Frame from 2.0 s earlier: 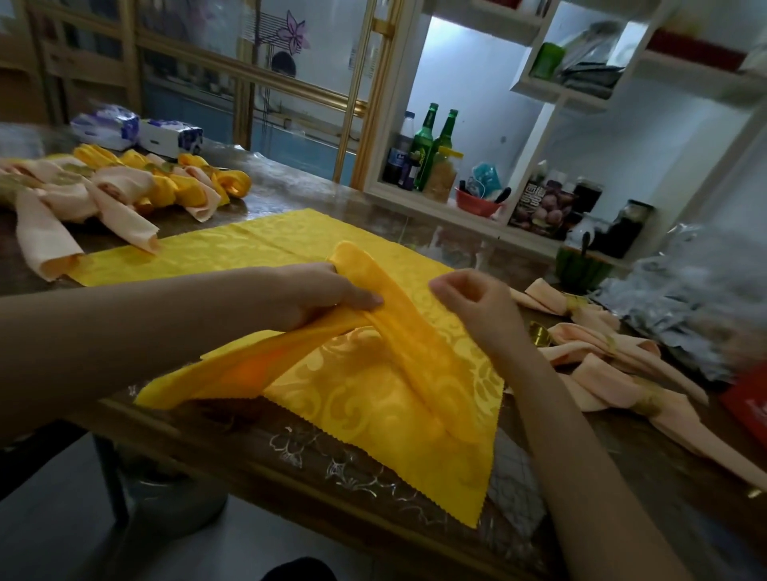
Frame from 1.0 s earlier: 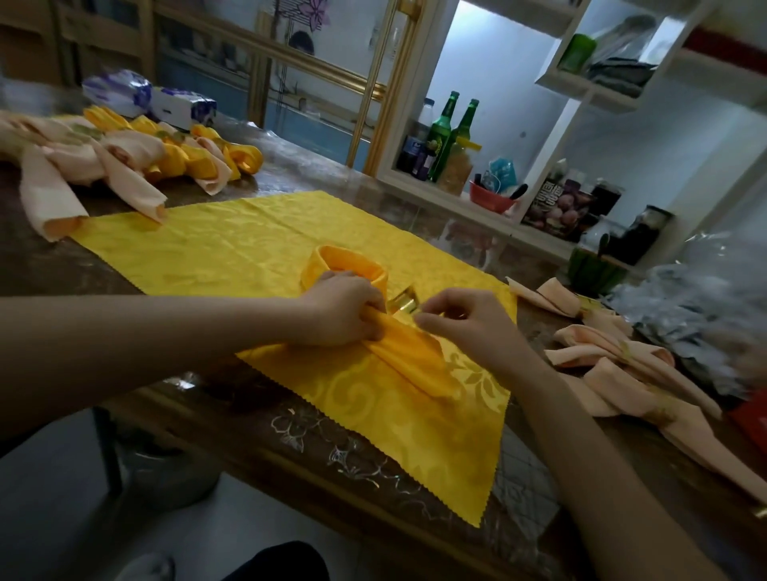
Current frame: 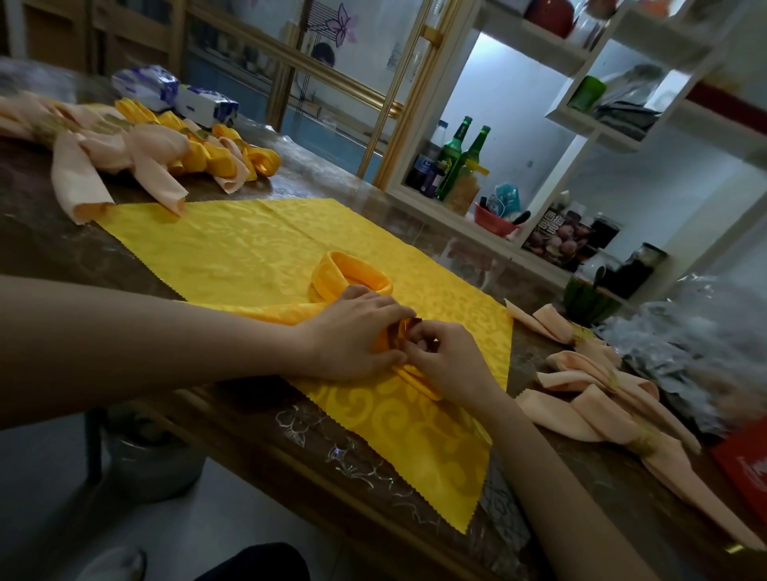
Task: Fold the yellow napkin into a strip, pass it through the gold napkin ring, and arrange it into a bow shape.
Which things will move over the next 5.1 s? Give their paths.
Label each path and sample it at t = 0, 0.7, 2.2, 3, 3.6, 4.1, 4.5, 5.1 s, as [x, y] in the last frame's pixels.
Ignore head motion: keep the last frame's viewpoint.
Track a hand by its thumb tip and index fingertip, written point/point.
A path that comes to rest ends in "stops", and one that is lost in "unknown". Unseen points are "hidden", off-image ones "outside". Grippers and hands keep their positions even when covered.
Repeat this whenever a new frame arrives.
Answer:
yellow napkin: [357, 287] [385, 312] [362, 311] [366, 320] [372, 328] [385, 311] [413, 276] [393, 268]
gold napkin ring: [405, 332] hidden [384, 298] [385, 304] [384, 297] [370, 290] [416, 253] [405, 248]
left hand: [414, 351]/[424, 301] [387, 329]/[409, 289] [387, 286]/[378, 281] [376, 303]/[396, 279] [389, 318]/[408, 280] [372, 310]/[397, 269] [386, 267]/[378, 259] [416, 269]/[411, 290]
right hand: [400, 345]/[405, 355] [417, 309]/[413, 318] [386, 304]/[377, 324] [385, 306]/[389, 333] [392, 302]/[383, 312] [412, 280]/[406, 287] [447, 269]/[428, 289] [425, 274]/[414, 281]

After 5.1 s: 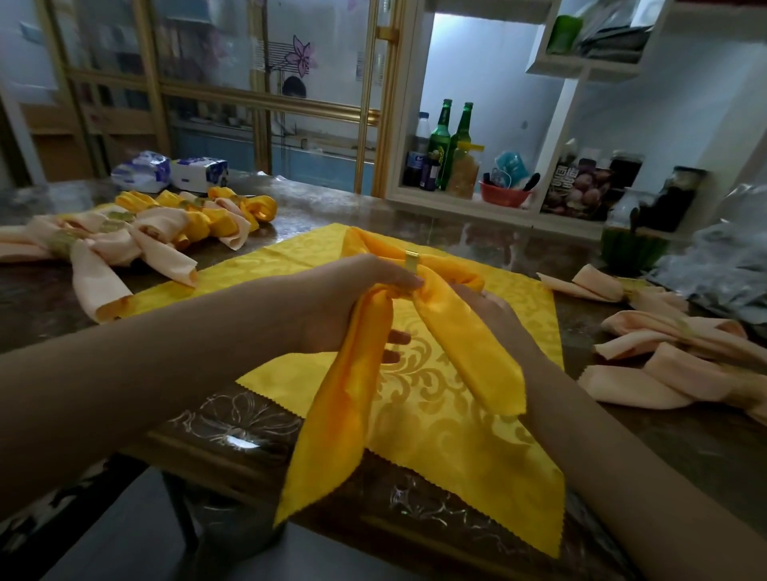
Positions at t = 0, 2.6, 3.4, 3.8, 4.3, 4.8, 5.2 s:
yellow napkin: [407, 281] [410, 321] [370, 311] [262, 290] [27, 248] [55, 280] [36, 276]
gold napkin ring: [411, 262] [417, 295] [377, 293] [270, 271] [17, 228] [36, 265] [6, 257]
right hand: [443, 278]/[433, 286] [436, 273]/[454, 244] [407, 319]/[398, 324] [320, 287]/[319, 265] [50, 270]/[54, 253] [95, 273]/[111, 282] [345, 306]/[336, 311]

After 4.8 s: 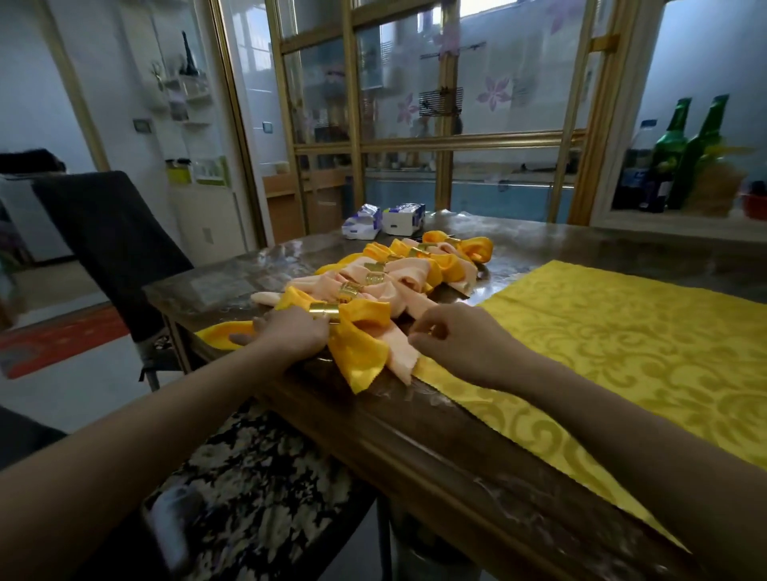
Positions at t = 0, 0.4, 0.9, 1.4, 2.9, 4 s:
yellow napkin: [336, 326] [315, 313] stops
yellow napkin: [623, 359] [623, 359] [584, 363] [554, 390] [613, 419] [609, 399]
left hand: [320, 311]/[293, 320] [577, 388]/[517, 321] outside [735, 315]/[669, 331] outside/[665, 435] outside
right hand: [404, 332]/[408, 339] [712, 394]/[699, 400] outside outside outside outside/[750, 408]

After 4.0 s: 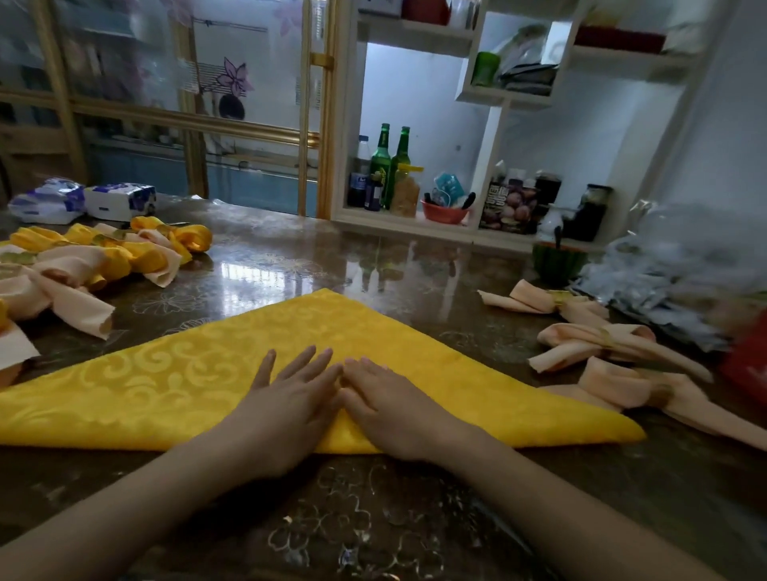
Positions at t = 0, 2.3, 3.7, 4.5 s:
yellow napkin: [330, 365] [307, 405] [297, 415] [302, 406]
left hand: [350, 385]/[344, 347] [283, 301]/[284, 301] [304, 291]/[298, 295] [306, 307]/[307, 303]
right hand: [340, 388]/[337, 353] [350, 307]/[357, 313] [337, 309]/[326, 310] [333, 317]/[326, 315]

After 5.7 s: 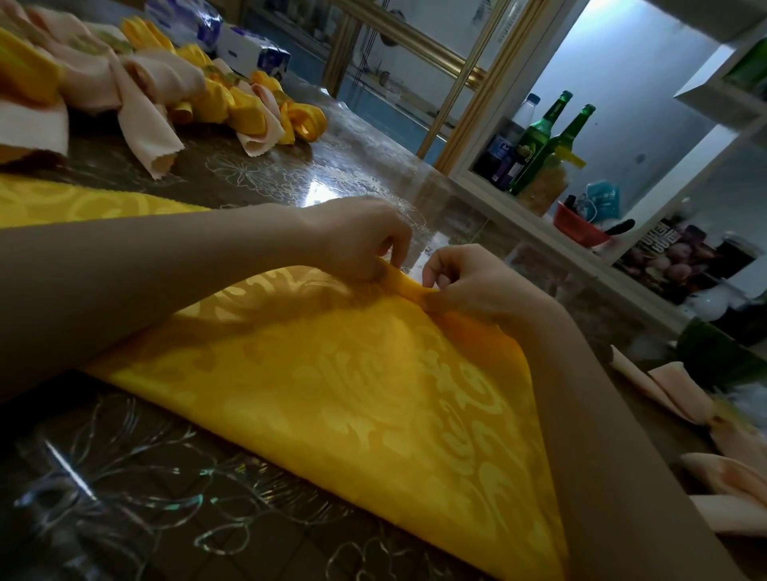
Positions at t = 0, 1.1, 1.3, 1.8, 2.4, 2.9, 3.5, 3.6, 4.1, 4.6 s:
yellow napkin: [336, 371] [328, 382] [324, 378] [329, 379] [338, 387] [340, 392] [340, 399] [342, 392] [337, 393] [346, 398]
left hand: [385, 267]/[401, 264] [384, 286]/[398, 283] [384, 283]/[389, 286] [388, 290]/[396, 284] [394, 303]/[382, 301] [399, 312]/[396, 297] [396, 293]/[379, 291] [394, 300]/[379, 292] [362, 320]/[360, 305] [367, 322]/[340, 314]
right hand: [429, 304]/[420, 292] [422, 327]/[413, 311] [432, 332]/[416, 324] [412, 336]/[415, 312] [424, 353]/[422, 341] [415, 346]/[422, 338] [408, 350]/[408, 353] [409, 344]/[413, 351] [412, 363]/[420, 353] [408, 365]/[414, 371]

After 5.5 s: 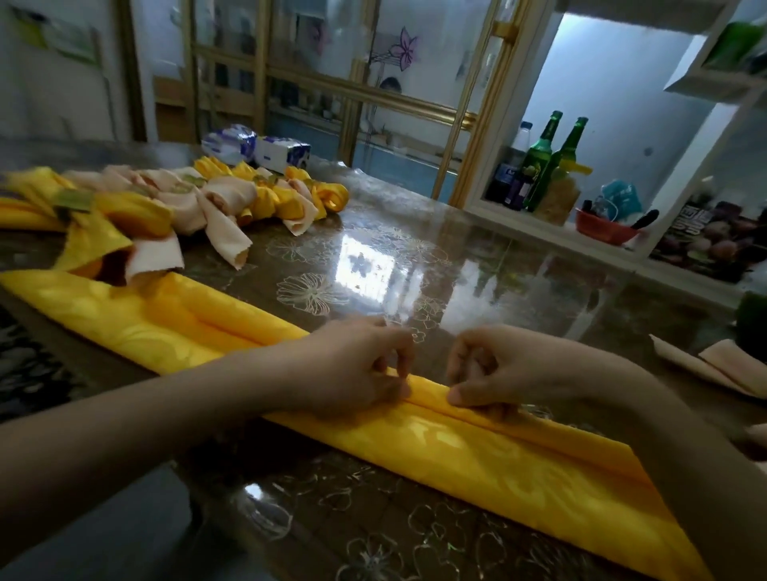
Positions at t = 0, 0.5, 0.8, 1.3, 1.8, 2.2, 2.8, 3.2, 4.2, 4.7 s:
yellow napkin: [401, 425] [402, 400] [402, 386] [402, 365] [417, 382] [431, 393] [474, 407] [390, 398] [406, 364] hidden

